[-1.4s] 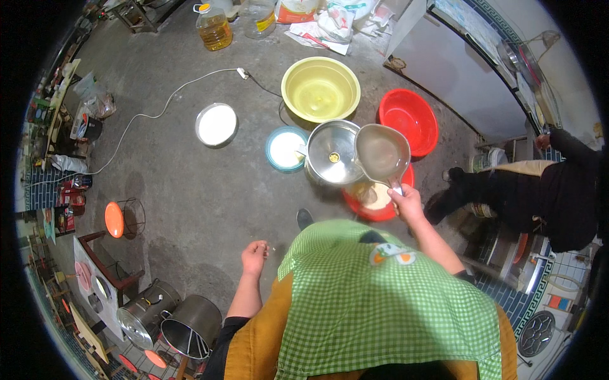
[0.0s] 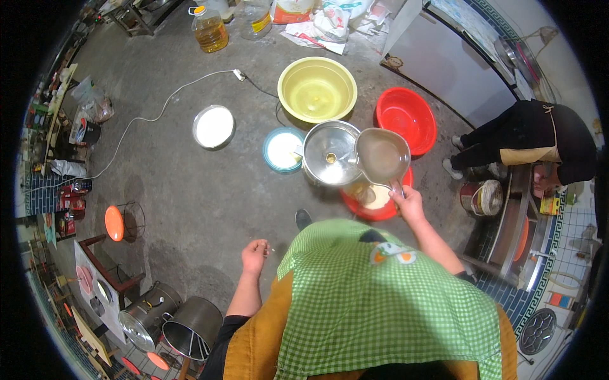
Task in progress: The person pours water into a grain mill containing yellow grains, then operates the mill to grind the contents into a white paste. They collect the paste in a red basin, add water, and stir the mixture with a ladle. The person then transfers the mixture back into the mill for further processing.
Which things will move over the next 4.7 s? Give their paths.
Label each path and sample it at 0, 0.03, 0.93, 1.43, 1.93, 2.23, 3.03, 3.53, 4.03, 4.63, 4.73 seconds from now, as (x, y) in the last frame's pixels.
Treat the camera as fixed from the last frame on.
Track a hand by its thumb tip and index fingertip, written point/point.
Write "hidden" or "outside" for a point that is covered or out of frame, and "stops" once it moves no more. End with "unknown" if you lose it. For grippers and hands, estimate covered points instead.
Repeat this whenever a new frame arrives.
translucent water scoop: (383, 157) (383, 157) (386, 159) (406, 166) (421, 197) (428, 197) (340, 165) (338, 152) stops
left hand: (264, 242)/(267, 244) (264, 242)/(267, 244) (266, 245)/(269, 244) (270, 244)/(273, 243) (274, 264)/(276, 264) (279, 276)/(281, 277) (208, 253)/(210, 252) (202, 231)/(204, 232) (233, 192)/(237, 184) (220, 189)/(223, 182) (220, 187)/(222, 180)
right hand: (391, 193)/(393, 195) (391, 193)/(393, 195) (393, 195)/(395, 196) (407, 199)/(409, 204) (419, 220)/(421, 221) (424, 224)/(426, 215) (343, 189)/(345, 182) (357, 141)/(362, 135) (291, 116)/(296, 115) (315, 122)/(314, 125) (316, 116)/(314, 119)

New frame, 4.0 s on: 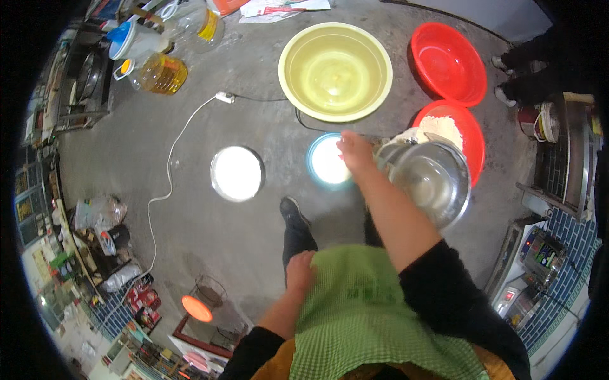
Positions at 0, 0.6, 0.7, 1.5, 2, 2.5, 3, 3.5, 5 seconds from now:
large yellow plastic basin: (335, 73) (332, 78) (331, 76) (269, 145) (268, 207) (287, 182) (292, 174) (298, 169) (300, 158)
small blue basin: (331, 161) (331, 161) (331, 161) (331, 161) (331, 161) (315, 180) (300, 199) (286, 216) (281, 227)
left hand: (315, 265)/(313, 253) (295, 264)/(292, 252) (294, 263)/(291, 251) (301, 271)/(298, 262) (303, 282)/(298, 273) (324, 205)/(323, 204) (321, 192)/(323, 192) (281, 225)/(284, 227) (268, 277)/(266, 274)
right hand: (338, 144)/(341, 135) (353, 113)/(353, 116) (352, 106)/(351, 110) (315, 198)/(317, 192) (318, 245)/(316, 242) (326, 223)/(326, 220) (331, 225)/(332, 217) (335, 210)/(332, 207) (391, 282)/(398, 274)

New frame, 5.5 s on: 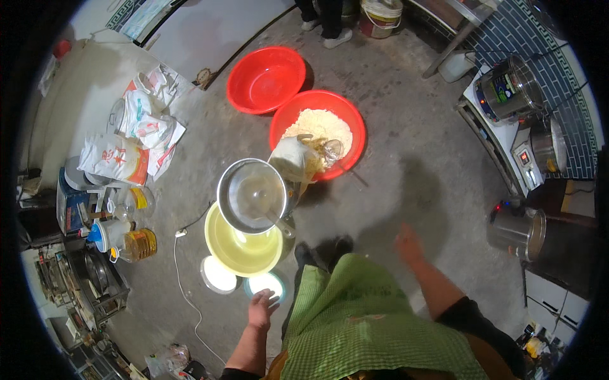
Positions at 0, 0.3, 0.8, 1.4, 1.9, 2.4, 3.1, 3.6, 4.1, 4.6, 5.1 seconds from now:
white cloth chute: (294, 160) (294, 160) (294, 160) (285, 148) (286, 148) (288, 150) (287, 138) (287, 143) (290, 152) (280, 140) (281, 141)
left hand: (267, 292)/(269, 291) (287, 275)/(290, 277) (325, 192)/(322, 187) (283, 155)/(274, 155) stops
right hand: (396, 237)/(403, 223) (411, 207)/(414, 195) (402, 151)/(401, 149) (299, 153)/(297, 158) (302, 159)/(299, 166) (303, 162)/(298, 168) (295, 149)/(286, 146) (293, 152)/(287, 152) (305, 172)/(300, 176) (316, 126)/(317, 125) (313, 136)/(308, 132)

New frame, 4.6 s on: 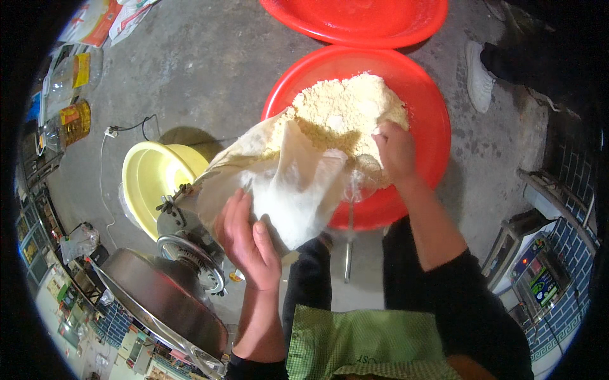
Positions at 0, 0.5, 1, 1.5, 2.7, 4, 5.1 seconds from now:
red plastic basin with pulp: (357, 135) (357, 135) (357, 135) (357, 135) (357, 135) (505, 131) (514, 139)
white cloth chute: (276, 188) (275, 198) (272, 202) (269, 211) (261, 210) (253, 210) (271, 201)
left hand: (259, 222)/(248, 198) (258, 224)/(245, 200) (305, 239)/(303, 229) (285, 219)/(288, 203) (276, 201)/(288, 181) (267, 203)/(275, 184) (305, 184)/(311, 174)
right hand: (374, 135)/(377, 133) (354, 143)/(352, 125) (304, 114)/(287, 88) (252, 176)/(252, 171) (378, 160)/(380, 142) (516, 106)/(524, 94) (346, 172)/(348, 151)

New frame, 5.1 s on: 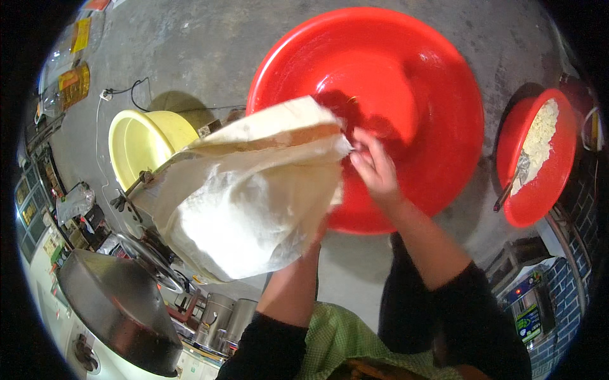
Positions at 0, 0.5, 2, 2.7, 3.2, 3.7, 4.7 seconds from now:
white cloth chute: (249, 195) (254, 186) (276, 180) stops
left hand: (297, 175)/(307, 162) (323, 212)/(322, 206) unknown
right hand: (349, 166)/(357, 140) (306, 100)/(295, 78) (530, 358)/(546, 344) unknown

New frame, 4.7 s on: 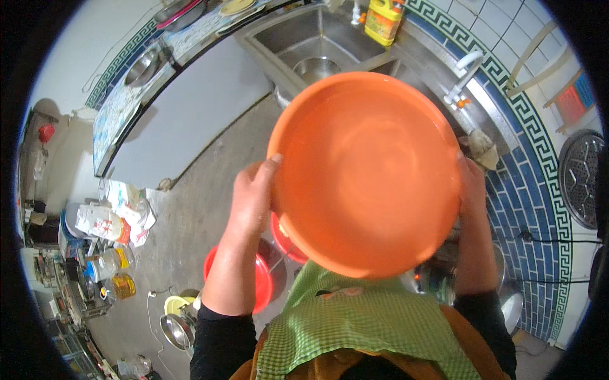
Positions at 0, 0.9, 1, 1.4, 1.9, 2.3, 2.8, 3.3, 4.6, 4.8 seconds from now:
orange plastic basin: (365, 175) (321, 255) (325, 256) (332, 266) (334, 275) (336, 281) (333, 283) (318, 280) (405, 136) (398, 138)
left hand: (274, 156)/(282, 175) (285, 273)/(292, 278) (292, 275)/(298, 279) (297, 281)/(301, 287) (297, 290)/(300, 296) (297, 294)/(300, 302) (292, 291)/(297, 303) (272, 293)/(277, 299) (370, 103)/(373, 118) (368, 107)/(369, 117)
right hand: (458, 154)/(448, 162) (351, 232)/(354, 232) (354, 235)/(359, 235) (359, 245)/(366, 246) (358, 251)/(367, 253) (360, 255)/(370, 257) (359, 257)/(370, 259) (350, 256)/(359, 258) (440, 147)/(441, 147) (433, 151)/(436, 147)

